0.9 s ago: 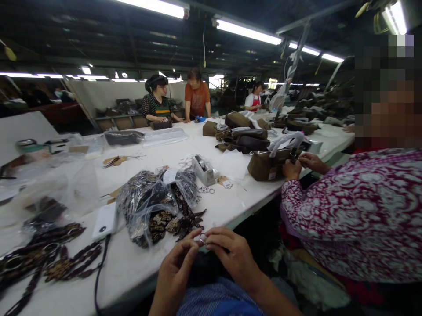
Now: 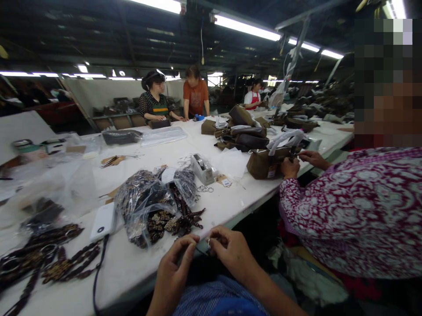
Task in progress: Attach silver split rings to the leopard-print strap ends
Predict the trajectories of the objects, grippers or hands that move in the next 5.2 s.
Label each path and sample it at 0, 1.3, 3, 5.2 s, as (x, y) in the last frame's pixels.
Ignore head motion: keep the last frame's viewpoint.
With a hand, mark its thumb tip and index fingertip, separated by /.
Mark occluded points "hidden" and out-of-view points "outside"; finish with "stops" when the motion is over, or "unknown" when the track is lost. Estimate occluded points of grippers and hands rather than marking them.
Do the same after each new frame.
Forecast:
silver split ring: (210, 241) (206, 249) (220, 228) hidden
left hand: (195, 246)/(197, 245) (201, 255)/(203, 256) (195, 190)/(197, 191) (123, 230)/(120, 220)
right hand: (209, 242)/(208, 244) (205, 246)/(201, 261) (225, 220)/(220, 222) (216, 211)/(213, 207)

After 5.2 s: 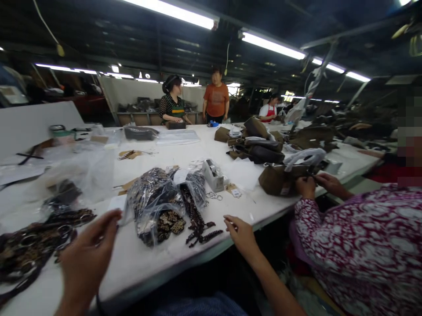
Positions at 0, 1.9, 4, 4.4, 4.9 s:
leopard-print flower charm: hidden hidden (199, 256) (202, 251) (212, 254)
right hand: (227, 221)/(223, 216) (198, 230)/(198, 232) (208, 258)/(203, 266) (219, 231)/(215, 239) (214, 236)/(211, 246)

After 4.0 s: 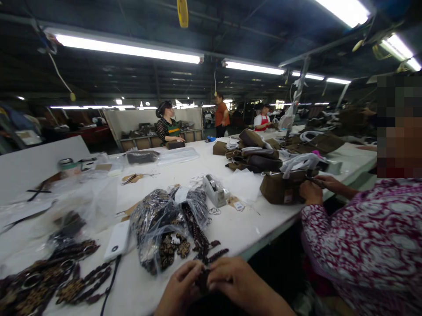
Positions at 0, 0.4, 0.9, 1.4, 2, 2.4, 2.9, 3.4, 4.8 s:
silver split ring: hidden (221, 257) (216, 261) (214, 261) (215, 260) (215, 266) (216, 266) (214, 262) (222, 312)
leopard-print flower charm: (203, 279) (206, 273) (216, 275) (213, 277) (214, 277) hidden hidden hidden hidden
left hand: (199, 264)/(203, 266) (203, 269)/(204, 268) (214, 270)/(216, 269) (209, 265)/(213, 267) (209, 268)/(211, 267) (209, 267)/(211, 269) (212, 269)/(213, 270) (206, 271)/(208, 275) (218, 312)/outside
right hand: (212, 280)/(207, 290) (220, 248)/(218, 258) (216, 255)/(214, 265) (216, 257)/(211, 255) (218, 255)/(214, 251) (217, 257)/(215, 259) (215, 262)/(209, 260) (221, 259)/(214, 261) (222, 301)/(221, 315)

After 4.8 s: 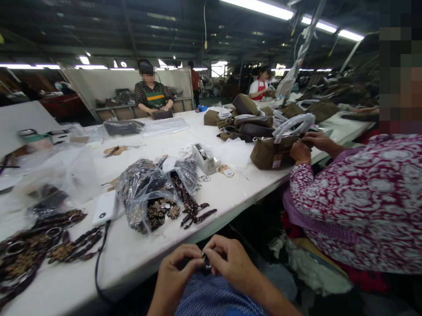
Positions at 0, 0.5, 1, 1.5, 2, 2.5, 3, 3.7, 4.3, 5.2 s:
silver split ring: (206, 259) (221, 239) (231, 219) (219, 225) (216, 235) (166, 248) (32, 244) hidden hidden hidden
silver split ring: hidden hidden hidden hidden hidden hidden hidden hidden (205, 191) (199, 235)
leopard-print flower charm: hidden (226, 230) hidden hidden hidden (182, 246) hidden hidden hidden hidden
leopard-print flower charm: hidden hidden hidden hidden hidden hidden hidden (172, 210) (172, 210) (193, 229)
dark braided strap: (205, 216) (210, 211) (204, 204) (214, 233) (213, 251) (187, 263) hidden hidden hidden hidden
left hand: (202, 259)/(199, 263) (214, 220)/(217, 217) (207, 201)/(207, 199) (214, 225)/(216, 225) (212, 233)/(210, 233) (163, 245)/(167, 238) (25, 250)/(11, 242) (176, 216)/(177, 209) (168, 210)/(170, 206) (184, 229)/(188, 224)
right hand: (205, 251)/(205, 261) (225, 234)/(221, 220) (235, 215)/(230, 215) (221, 215)/(217, 219) (218, 231)/(211, 222) (195, 255)/(195, 223) (205, 235)/(200, 222) (204, 176)/(205, 172) (206, 190)/(203, 192) (201, 233)/(197, 236)

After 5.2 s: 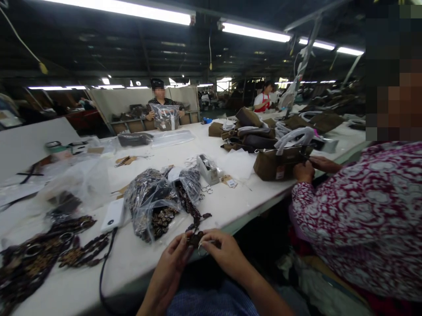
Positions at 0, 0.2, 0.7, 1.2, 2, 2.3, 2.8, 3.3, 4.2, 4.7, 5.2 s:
silver split ring: (201, 245) (208, 239) (206, 240) (204, 245) (202, 245) (201, 249) (202, 255) (198, 272) (196, 252) (191, 239) (186, 226)
dark braided strap: (195, 224) (195, 224) (195, 224) (195, 224) (195, 224) (195, 224) (195, 224) (195, 224) (194, 224) (190, 217) (175, 215)
left hand: (187, 239)/(191, 234) (187, 238)/(188, 237) (201, 246)/(202, 247) (201, 249)/(202, 250) (197, 256)/(199, 254) (190, 255)/(194, 254) (193, 265)/(195, 268) (193, 276)/(192, 280) (189, 211)/(190, 204) (182, 203)/(181, 192) (163, 199)/(170, 194)
right hand: (202, 243)/(199, 246) (209, 233)/(206, 236) (209, 231)/(208, 235) (207, 235)/(208, 239) (205, 237)/(203, 249) (203, 248)/(203, 247) (202, 250)/(201, 250) (197, 264)/(200, 271) (203, 234)/(203, 225) (260, 147)/(242, 157) (185, 221)/(186, 220)

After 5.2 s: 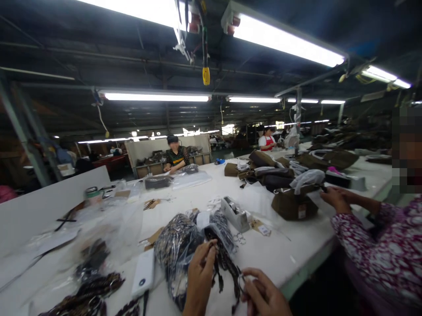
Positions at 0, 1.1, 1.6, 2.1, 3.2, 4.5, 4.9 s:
silver split ring: (243, 283) (229, 310) (166, 305) hidden hidden hidden hidden
silver split ring: hidden hidden hidden hidden (244, 241) (233, 288) (234, 286)
leopard-print flower charm: hidden hidden hidden hidden (213, 269) (225, 307) (222, 284)
dark braided strap: (228, 268) outside outside hidden hidden hidden hidden
left hand: (214, 247)/(216, 241) (225, 311)/(224, 307) (169, 304)/(168, 290) (181, 285)/(182, 271) (211, 271)/(212, 265) (228, 300)/(227, 299) (215, 302)/(214, 288)
right hand: (244, 275)/(238, 275) (232, 301)/(229, 303) outside/(210, 298) (244, 245)/(240, 241) (243, 245)/(241, 245) (238, 286)/(235, 289) (238, 287)/(238, 290)

